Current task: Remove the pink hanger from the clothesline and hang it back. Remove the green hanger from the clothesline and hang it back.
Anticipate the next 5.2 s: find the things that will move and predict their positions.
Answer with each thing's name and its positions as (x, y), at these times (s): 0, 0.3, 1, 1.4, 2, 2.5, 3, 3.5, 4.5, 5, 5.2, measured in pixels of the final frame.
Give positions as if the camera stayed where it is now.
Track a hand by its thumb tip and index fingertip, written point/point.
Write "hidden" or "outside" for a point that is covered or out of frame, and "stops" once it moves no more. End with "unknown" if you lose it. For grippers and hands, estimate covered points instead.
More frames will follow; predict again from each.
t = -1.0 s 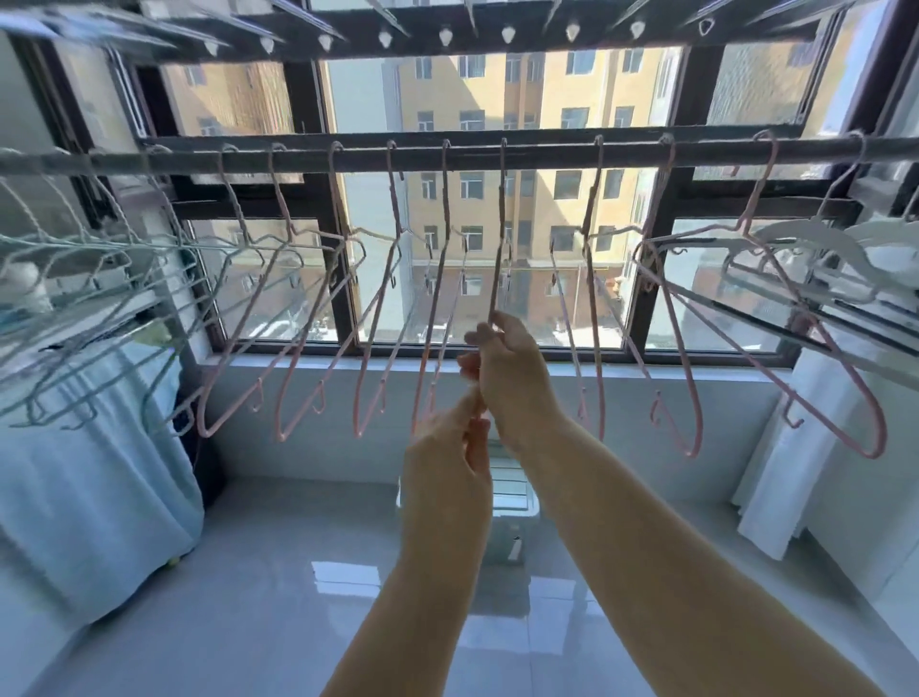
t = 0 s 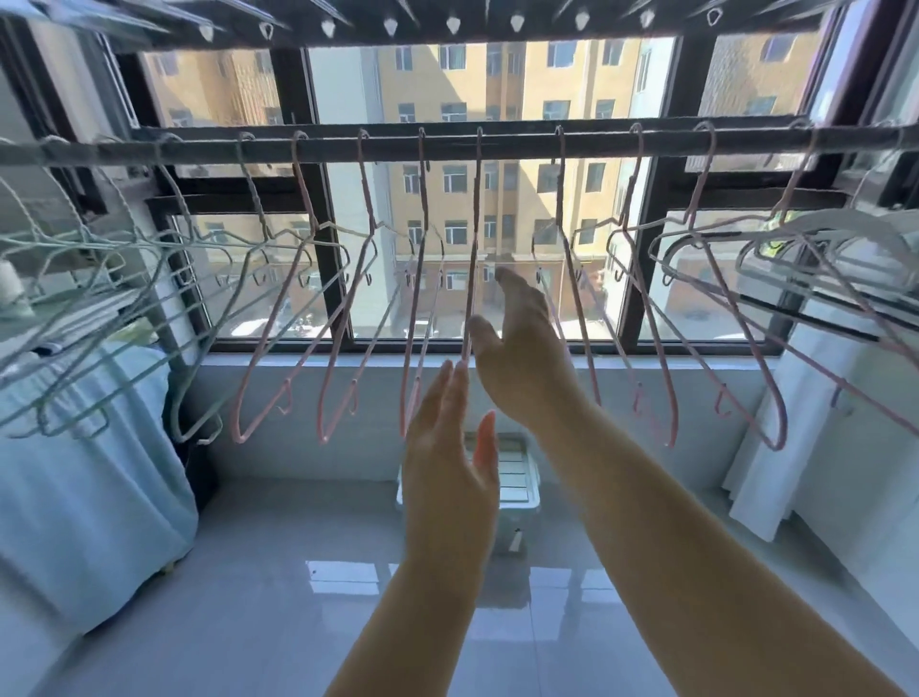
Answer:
pink hanger: (471, 287) (475, 295) (480, 293) (494, 292) stops
pink hanger: (356, 309) (356, 309) (356, 309) (356, 309) (356, 309) (341, 287) (348, 291) stops
pink hanger: (287, 309) (287, 309) (287, 309) (287, 309) (287, 309) (287, 309) (287, 309) (287, 309) (315, 289) (334, 293) (334, 293)
green hanger: (233, 309) (233, 309) (233, 309) (233, 309) (233, 309) (233, 309) (233, 309) (233, 309) (233, 309) (230, 288) (235, 285)
left hand: (491, 409)/(462, 360) (481, 430)/(487, 410) (500, 441)/(485, 394) (470, 482)/(444, 430) (255, 572)/(213, 509) (191, 397)/(178, 356) (244, 405)/(238, 360) (264, 415)/(246, 353) (269, 411)/(272, 411) (142, 410)/(125, 359) (163, 430)/(155, 380)
right hand: (476, 311)/(495, 259) (468, 355)/(461, 321) (469, 355)/(490, 307) (488, 410)/(500, 331) (344, 503)/(344, 424) (310, 336)/(335, 318) (333, 317)/(339, 300) (321, 316)/(352, 303) (278, 342)/(283, 299) (165, 323)/(200, 286) (191, 332)/(226, 301)

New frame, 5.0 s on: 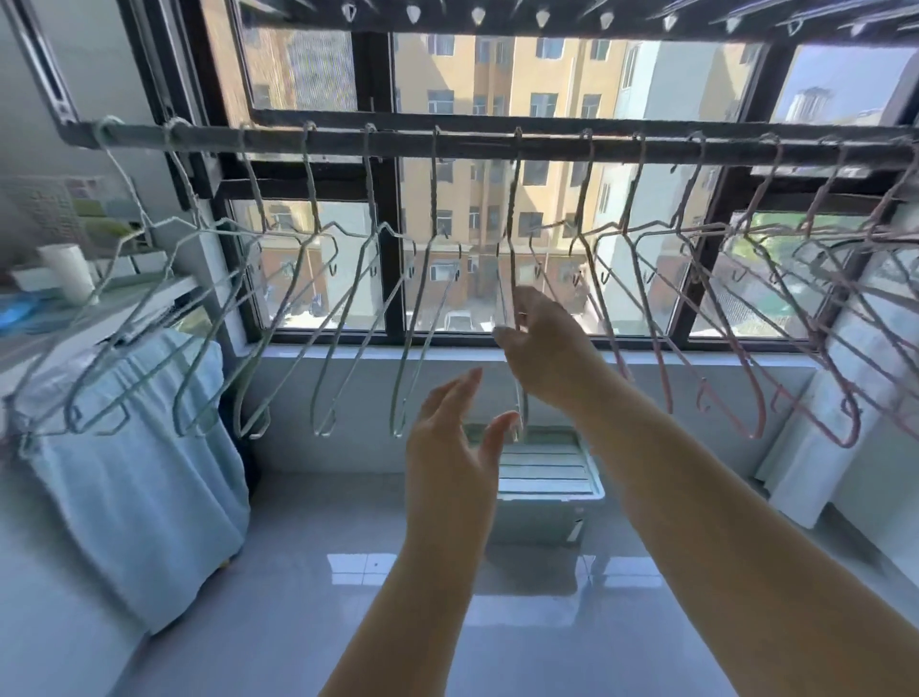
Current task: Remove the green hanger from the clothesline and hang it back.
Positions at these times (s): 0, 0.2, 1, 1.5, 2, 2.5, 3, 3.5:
green hanger: (511, 287) (496, 284) (497, 291) (483, 290) stops
green hanger: (356, 295) (356, 295) (356, 295) (356, 295) (356, 295) (356, 295) (366, 286) (375, 286)
left hand: (515, 414)/(481, 361) (510, 433)/(481, 382) (484, 426)/(494, 413) (479, 427)/(496, 417) (489, 445)/(493, 412) (322, 434)/(304, 395) (337, 429)/(339, 405) (346, 428)/(350, 404)
right hand: (496, 324)/(505, 286) (499, 333)/(511, 301) (486, 335)/(472, 321) (483, 335)/(471, 314) (476, 343)/(504, 317) (327, 339)/(350, 288) (344, 359)/(347, 313) (348, 353)/(363, 304)

